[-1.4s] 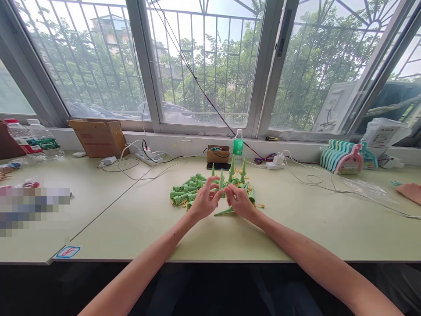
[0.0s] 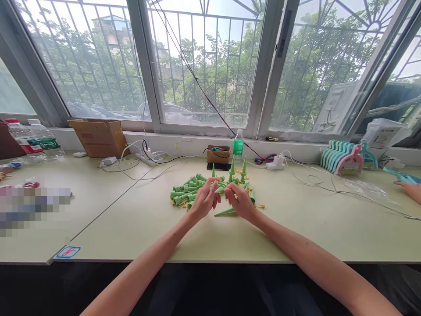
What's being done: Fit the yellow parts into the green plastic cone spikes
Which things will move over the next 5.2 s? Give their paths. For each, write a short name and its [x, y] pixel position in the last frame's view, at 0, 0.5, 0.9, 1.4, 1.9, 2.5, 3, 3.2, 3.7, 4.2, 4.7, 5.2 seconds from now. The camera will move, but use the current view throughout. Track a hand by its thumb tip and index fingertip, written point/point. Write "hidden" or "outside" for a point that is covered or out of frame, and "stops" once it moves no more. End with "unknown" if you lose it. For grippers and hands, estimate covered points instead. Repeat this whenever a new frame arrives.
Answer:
green plastic cone spike: [219, 190] [222, 193] [225, 196] [224, 192] [224, 185] [221, 191] [220, 194] [221, 192] [223, 186] [224, 185] [224, 186] [222, 189]
left hand: [218, 183]/[222, 183] [221, 187]/[222, 183] [226, 194]/[223, 181] [226, 194]/[224, 181] [225, 192]/[222, 180] [217, 181]/[222, 179] [220, 184]/[221, 181] [221, 185]/[220, 181] [227, 194]/[222, 179] [222, 187]/[222, 183] [220, 184]/[223, 185] [219, 182]/[222, 188]

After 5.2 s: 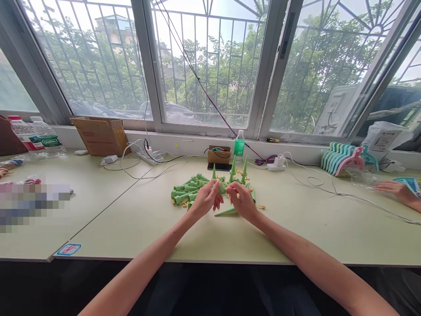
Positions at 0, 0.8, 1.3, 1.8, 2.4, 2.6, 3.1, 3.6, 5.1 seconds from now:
left hand: [220, 183]/[223, 188] [222, 186]/[222, 183] [225, 190]/[222, 181] [226, 195]/[224, 181] [226, 192]/[223, 181] [224, 188]/[222, 181] [219, 180]/[222, 180] [222, 184]/[221, 181] [223, 187]/[226, 184]

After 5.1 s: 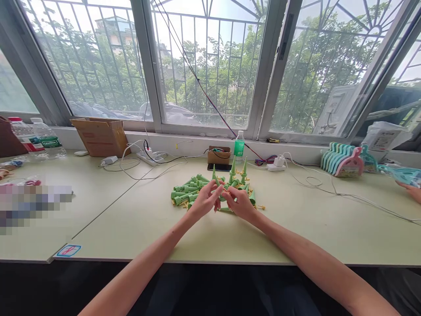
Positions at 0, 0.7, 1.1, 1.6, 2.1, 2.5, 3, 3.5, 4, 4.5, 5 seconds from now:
green plastic cone spike: [218, 185] [217, 185] [216, 185] [216, 185] [220, 189] [220, 189] [221, 192] [222, 190] [224, 192] [226, 196] [226, 196]
left hand: [223, 187]/[226, 184] [225, 189]/[223, 186] [226, 190]/[221, 192] [225, 190]/[222, 192] [220, 184]/[225, 190] [219, 183]/[225, 191] [218, 184]/[226, 189] [219, 187]/[228, 191] [221, 187]/[222, 183] [226, 194]/[223, 184] [228, 197]/[224, 183]
right hand: [223, 193]/[231, 201] [227, 190]/[230, 202] [227, 191]/[231, 204] [226, 194]/[231, 205] [221, 199]/[227, 206] [220, 198]/[228, 206] [224, 192]/[232, 202] [228, 188]/[231, 200] [232, 187]/[232, 197] stops

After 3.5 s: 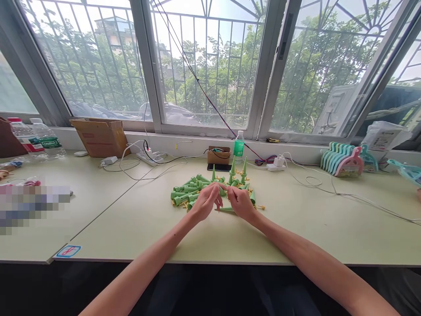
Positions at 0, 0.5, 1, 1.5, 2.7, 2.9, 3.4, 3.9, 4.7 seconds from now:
left hand: [219, 187]/[228, 191] [221, 187]/[222, 183] [226, 194]/[223, 184] [228, 197]/[223, 183] [218, 182]/[223, 204] [220, 183]/[222, 202] [224, 191]/[222, 199] [228, 198]/[225, 198] [228, 198]/[227, 196]

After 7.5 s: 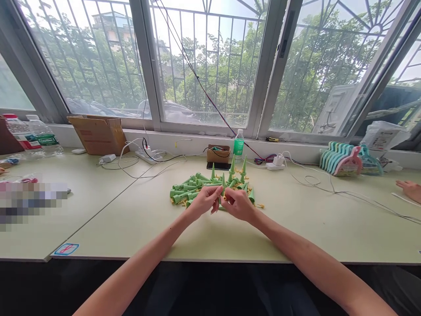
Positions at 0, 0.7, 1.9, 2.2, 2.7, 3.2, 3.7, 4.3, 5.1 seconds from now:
green plastic cone spike: [223, 186] [223, 186] [221, 185] [221, 184] [222, 183] [227, 174] hidden hidden hidden
left hand: [224, 189]/[222, 201] [224, 188]/[222, 201] [224, 187]/[221, 194] [224, 188]/[224, 187] [227, 197]/[227, 187] [231, 189]/[233, 178] [233, 202]/[230, 198] [225, 200]/[221, 204] [227, 195]/[227, 198]
right hand: [222, 199]/[230, 203] [223, 201]/[230, 204] [220, 199]/[229, 203] [224, 192]/[232, 199] [229, 185]/[234, 198] [241, 177]/[237, 188] [243, 174]/[242, 185] [232, 183]/[235, 191] [229, 196]/[232, 197]

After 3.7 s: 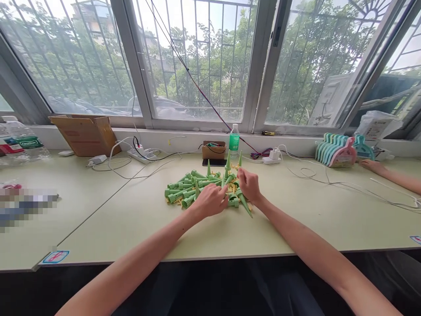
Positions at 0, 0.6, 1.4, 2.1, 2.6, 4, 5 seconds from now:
small yellow plastic part: hidden hidden [225, 192] [224, 192] [224, 190] [223, 181] [221, 182]
left hand: [230, 198]/[227, 194] [221, 197]/[217, 201] [224, 191]/[224, 195] [224, 193]/[225, 197] [223, 193]/[226, 196] [223, 185]/[225, 183] [224, 186]/[225, 183]
right hand: [239, 170]/[239, 181] [228, 180]/[232, 187] [226, 192]/[229, 194] [227, 193]/[228, 196] [227, 192]/[228, 197] [223, 183]/[223, 185] [222, 183]/[221, 186]

